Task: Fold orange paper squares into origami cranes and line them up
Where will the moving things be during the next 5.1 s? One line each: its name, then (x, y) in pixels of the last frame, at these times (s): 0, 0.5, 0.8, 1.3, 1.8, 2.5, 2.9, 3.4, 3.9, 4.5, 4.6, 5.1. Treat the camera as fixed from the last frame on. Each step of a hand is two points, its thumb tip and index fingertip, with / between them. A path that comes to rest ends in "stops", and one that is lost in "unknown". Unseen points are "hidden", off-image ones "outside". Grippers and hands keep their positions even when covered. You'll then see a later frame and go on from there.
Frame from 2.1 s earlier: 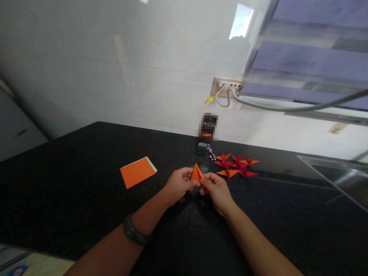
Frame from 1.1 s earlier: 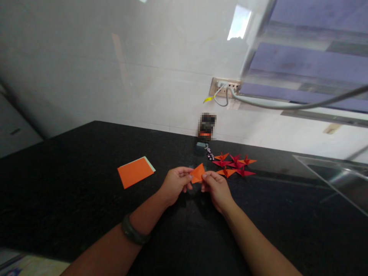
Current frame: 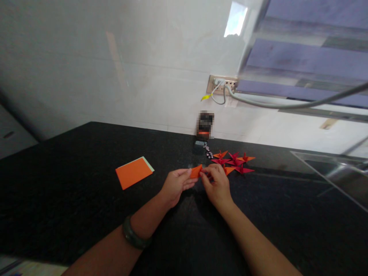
partly folded orange origami paper: (196, 172) (194, 174) (197, 173) (192, 176) (194, 182) (200, 180) (199, 182) (199, 183) (196, 176) (192, 174) (192, 174) (194, 178)
left hand: (193, 170)/(196, 171) (191, 167)/(195, 171) (195, 170)/(198, 175) (192, 170)/(195, 171) (197, 175)/(197, 172) (196, 172)/(201, 179) (200, 175)/(198, 181) (200, 177)/(200, 175) (194, 172)/(195, 172) (191, 170)/(191, 173) (191, 170)/(190, 169) (195, 173)/(197, 178)
right hand: (204, 173)/(201, 173) (201, 175)/(199, 176) (198, 177)/(194, 177) (191, 187)/(186, 179) (197, 177)/(201, 169) (200, 177)/(201, 180) (199, 176)/(198, 180) (201, 175)/(199, 179) (193, 178)/(193, 181) (189, 188)/(192, 182) (189, 187)/(192, 177) (200, 171)/(196, 175)

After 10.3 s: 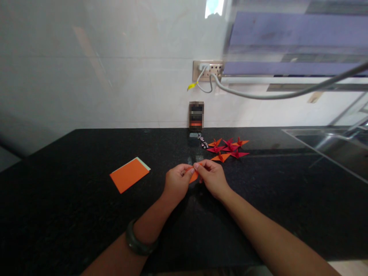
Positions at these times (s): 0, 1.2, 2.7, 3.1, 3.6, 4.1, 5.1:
partly folded orange origami paper: (194, 175) (198, 169) (189, 165) (190, 163) (191, 165) (192, 166) (195, 167)
right hand: (195, 164)/(196, 170) (198, 161)/(198, 172) (194, 169)/(190, 162) (194, 168)/(192, 164) (197, 166)/(193, 166) (198, 165)/(194, 167) (202, 165)/(198, 164)

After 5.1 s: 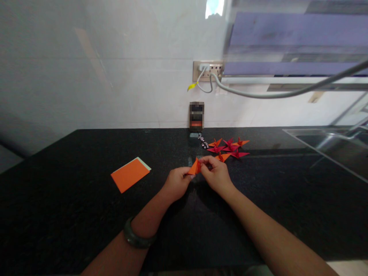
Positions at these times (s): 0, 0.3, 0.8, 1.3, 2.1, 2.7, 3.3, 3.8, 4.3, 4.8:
left hand: (193, 175)/(197, 175) (194, 174)/(196, 174) (193, 172)/(196, 170) (195, 172)/(196, 173) (192, 165)/(197, 168) (198, 171)/(198, 170) (199, 173)/(199, 169) (192, 170)/(196, 164) (189, 172)/(194, 163) (196, 173)/(199, 167)
right hand: (202, 165)/(198, 164) (199, 165)/(194, 163) (201, 165)/(198, 167) (200, 166)/(198, 165) (200, 164)/(199, 164) (197, 167)/(197, 165) (194, 176)/(190, 171) (196, 168)/(199, 161) (191, 174)/(192, 174) (189, 171)/(192, 176)

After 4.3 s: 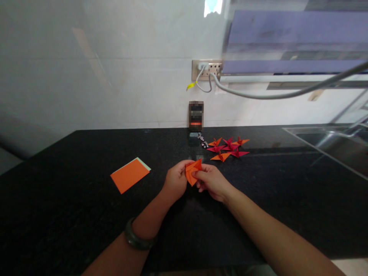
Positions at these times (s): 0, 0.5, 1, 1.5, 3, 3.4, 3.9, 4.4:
partly folded orange origami paper: (193, 172) (195, 173) (190, 166) (197, 167) (189, 165) (194, 167) stops
left hand: (189, 171)/(194, 162) (196, 173)/(199, 167) (189, 170)/(192, 162) (193, 166)/(198, 168) (186, 162)/(190, 168) (192, 167)/(196, 166) (191, 167)/(194, 167) (195, 167)/(198, 166)
right hand: (191, 174)/(192, 174) (189, 171)/(192, 176) (188, 178)/(193, 180) (193, 165)/(198, 176) (192, 173)/(197, 177) (198, 165)/(201, 171) (198, 163)/(197, 167) (194, 166)/(196, 167)

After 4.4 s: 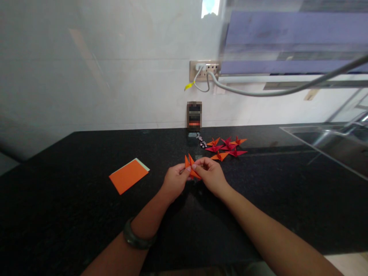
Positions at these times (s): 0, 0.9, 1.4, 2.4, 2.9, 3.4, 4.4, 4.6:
partly folded orange origami paper: (191, 167) (185, 170) (189, 177) (188, 164) (192, 168) (195, 174) (191, 174) (192, 173)
left hand: (193, 168)/(196, 166) (187, 162)/(186, 164) (191, 168)/(191, 169) (186, 164)/(184, 165) (197, 170)/(197, 171) (201, 173)/(196, 162) (197, 174)/(197, 173) (197, 172)/(197, 172)
right hand: (192, 166)/(195, 167) (195, 170)/(192, 166) (191, 178)/(187, 173) (195, 163)/(196, 165) (198, 162)/(196, 162) (196, 166)/(196, 163) (192, 169)/(194, 172) (194, 167)/(193, 172)

